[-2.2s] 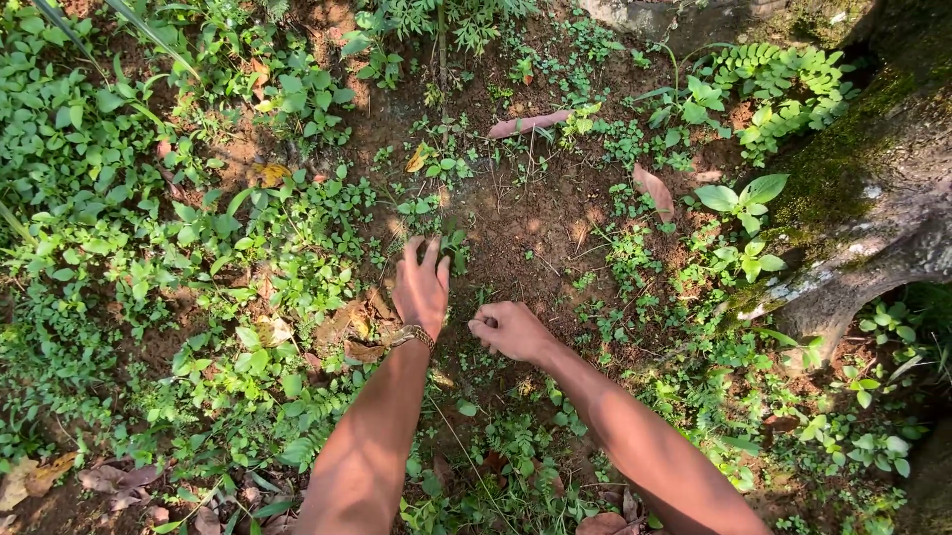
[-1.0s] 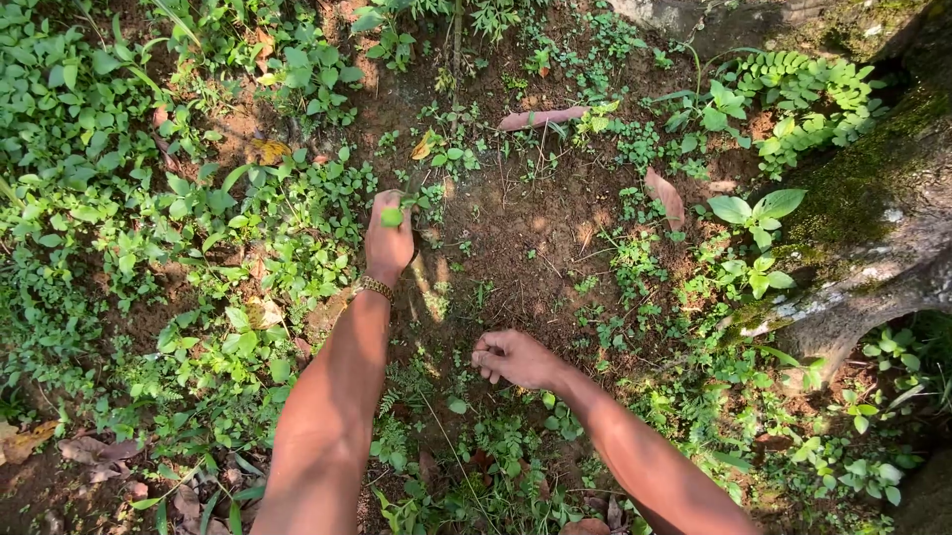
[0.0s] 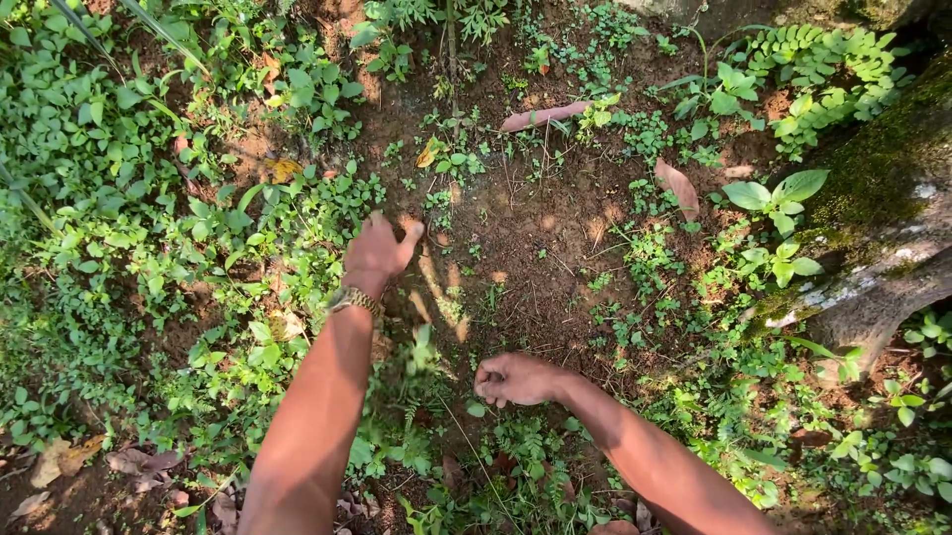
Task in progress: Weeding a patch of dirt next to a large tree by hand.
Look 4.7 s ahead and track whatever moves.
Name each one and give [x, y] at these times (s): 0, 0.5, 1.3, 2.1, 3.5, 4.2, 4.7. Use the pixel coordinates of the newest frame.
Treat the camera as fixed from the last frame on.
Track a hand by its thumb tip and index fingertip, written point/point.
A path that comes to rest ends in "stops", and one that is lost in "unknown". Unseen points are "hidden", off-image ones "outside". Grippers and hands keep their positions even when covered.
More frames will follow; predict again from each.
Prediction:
small yellow leaf: [428, 152] [428, 152] hidden [414, 163] [440, 178] stops
left hand: [423, 230]/[381, 228] [430, 180]/[425, 199] [444, 158]/[414, 131] [443, 167]/[441, 171] [552, 265]/[544, 248] [561, 288]/[559, 248] [565, 285]/[558, 248]
right hand: [481, 390]/[481, 395] [484, 405]/[486, 410] [489, 430]/[488, 433] [483, 438]/[484, 442] [615, 263]/[654, 257] [638, 242]/[663, 247] [601, 326]/[609, 343]

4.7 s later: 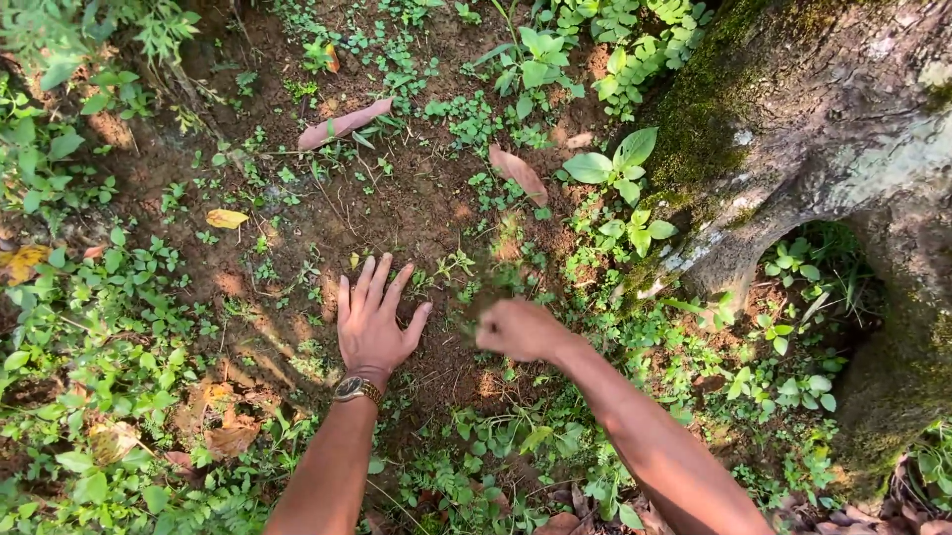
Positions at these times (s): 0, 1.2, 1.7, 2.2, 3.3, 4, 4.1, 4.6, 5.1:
clump of small clover-like weeds: [466, 120] [466, 120] [466, 120] [466, 120] [466, 120] [442, 130] [418, 131] [416, 155] hidden
right hand: [484, 329]/[498, 344] [490, 250]/[516, 243] [473, 229]/[505, 210] [456, 229]/[484, 217] [455, 168]/[463, 176] [443, 130]/[454, 123] [432, 136]/[439, 126] [408, 150]/[413, 151] [512, 163]/[510, 168]

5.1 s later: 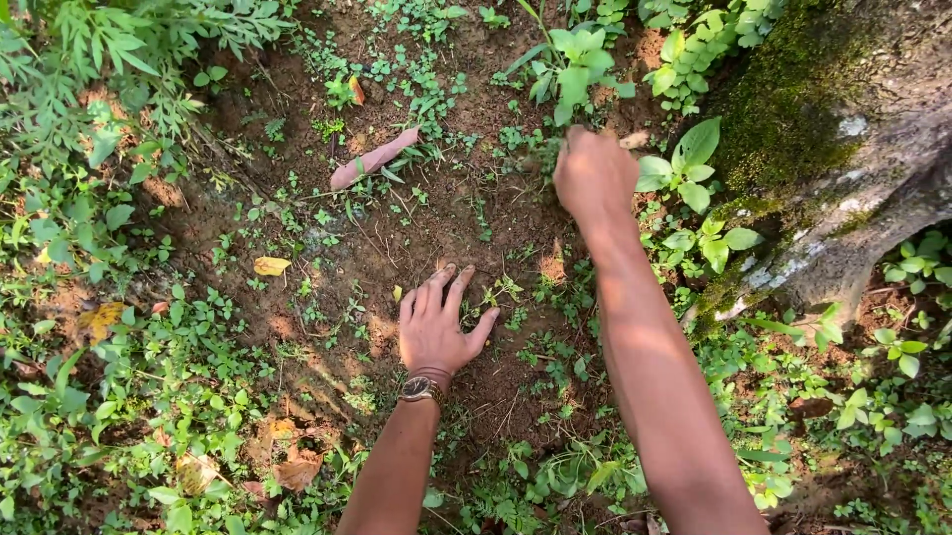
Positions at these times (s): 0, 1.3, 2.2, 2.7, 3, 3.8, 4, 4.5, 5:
pointed dry brown leaf: [565, 184] [565, 184] [541, 199] [526, 208] [579, 228] stops
leafy green weed: [579, 65] [616, 116] [548, 137] hidden hidden hidden hidden hidden hidden
right hand: [575, 149]/[574, 155] [584, 136]/[595, 134] [509, 167]/[513, 174] [532, 176]/[542, 169] [476, 191]/[510, 154] [511, 189]/[512, 177] [486, 217]/[494, 201] [496, 203]/[510, 189] [522, 188]/[525, 170]

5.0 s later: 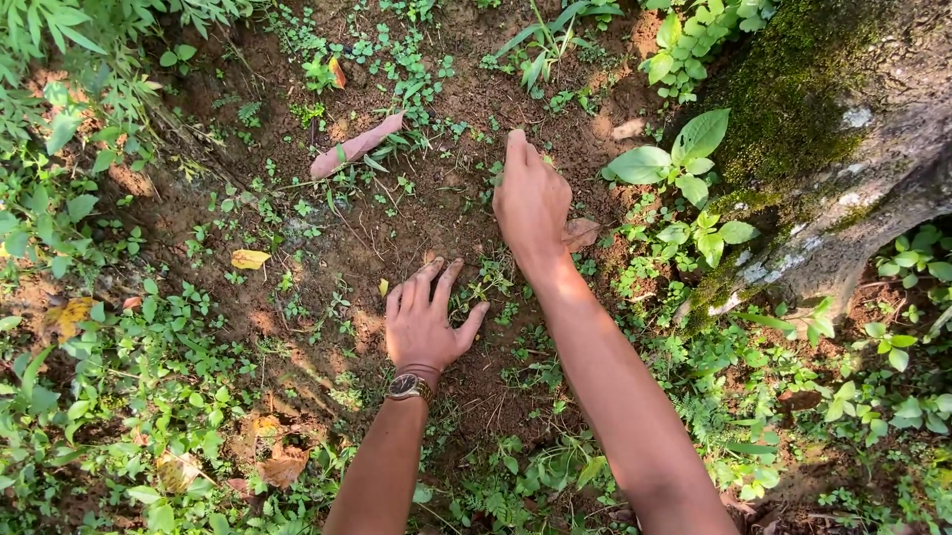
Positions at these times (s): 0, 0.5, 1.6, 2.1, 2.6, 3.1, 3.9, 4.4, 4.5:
pointed dry brown leaf: [580, 233] [580, 233] [580, 233] [580, 233] [580, 233] outside outside stops
left hand: [485, 304]/[454, 260] [486, 301]/[454, 260] [491, 299]/[458, 255] [490, 305]/[459, 252] [594, 412]/[559, 339] [557, 484]/[560, 478] [544, 534]/[540, 486] outside outside
right hand: [514, 172]/[517, 153] [523, 166]/[524, 166] [657, 199]/[675, 198] [609, 258]/[650, 227] [621, 342]/[624, 343] [600, 326]/[598, 311] [558, 363]/[567, 334] [568, 306]/[604, 283] [567, 299]/[595, 304]

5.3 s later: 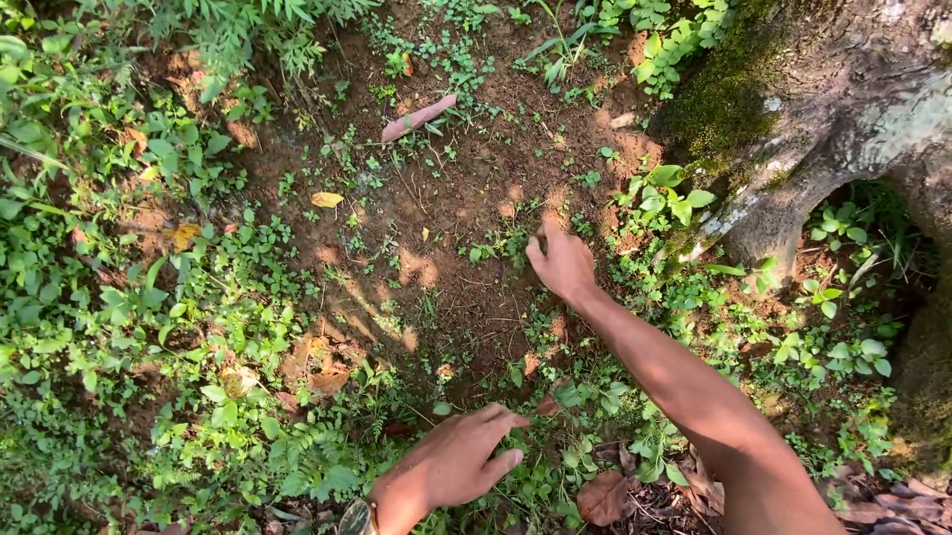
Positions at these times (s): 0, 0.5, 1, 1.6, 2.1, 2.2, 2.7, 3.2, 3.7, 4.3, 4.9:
left hand: [521, 453]/[524, 422] [517, 464]/[518, 431] [504, 480]/[501, 443] [503, 491]/[501, 451] [500, 491]/[499, 454] [501, 493]/[500, 455] [491, 492]/[489, 459] [487, 493]/[486, 460] [497, 488]/[492, 454] [505, 494]/[502, 456] [506, 496]/[501, 464]
right hand: [532, 244]/[540, 239] [510, 273]/[508, 273] [548, 251]/[551, 238] [560, 229]/[564, 231] [469, 272]/[491, 243] [472, 260]/[489, 249] [481, 341]/[475, 335] [449, 319]/[452, 331] [462, 282]/[466, 282] [536, 405]/[523, 392] [540, 312]/[557, 321]

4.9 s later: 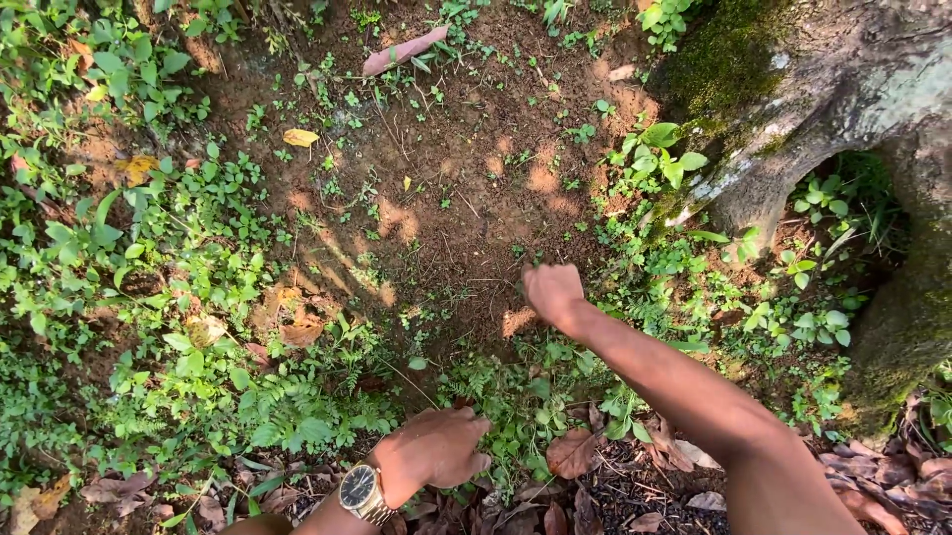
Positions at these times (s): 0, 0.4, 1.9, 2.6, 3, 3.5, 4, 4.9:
left hand: [484, 462]/[478, 430] [486, 464]/[483, 429] [512, 461]/[513, 427] [524, 456]/[525, 425] [518, 453]/[519, 425] [522, 451]/[521, 421] [522, 452]/[519, 424] [508, 453]/[505, 425]
right hand: [522, 278]/[539, 288] [506, 297]/[516, 289] [604, 273]/[628, 271] [661, 245]/[684, 209] [631, 335]/[647, 336] [657, 249]/[660, 251] [650, 259]/[681, 240] [634, 290]/[623, 279]

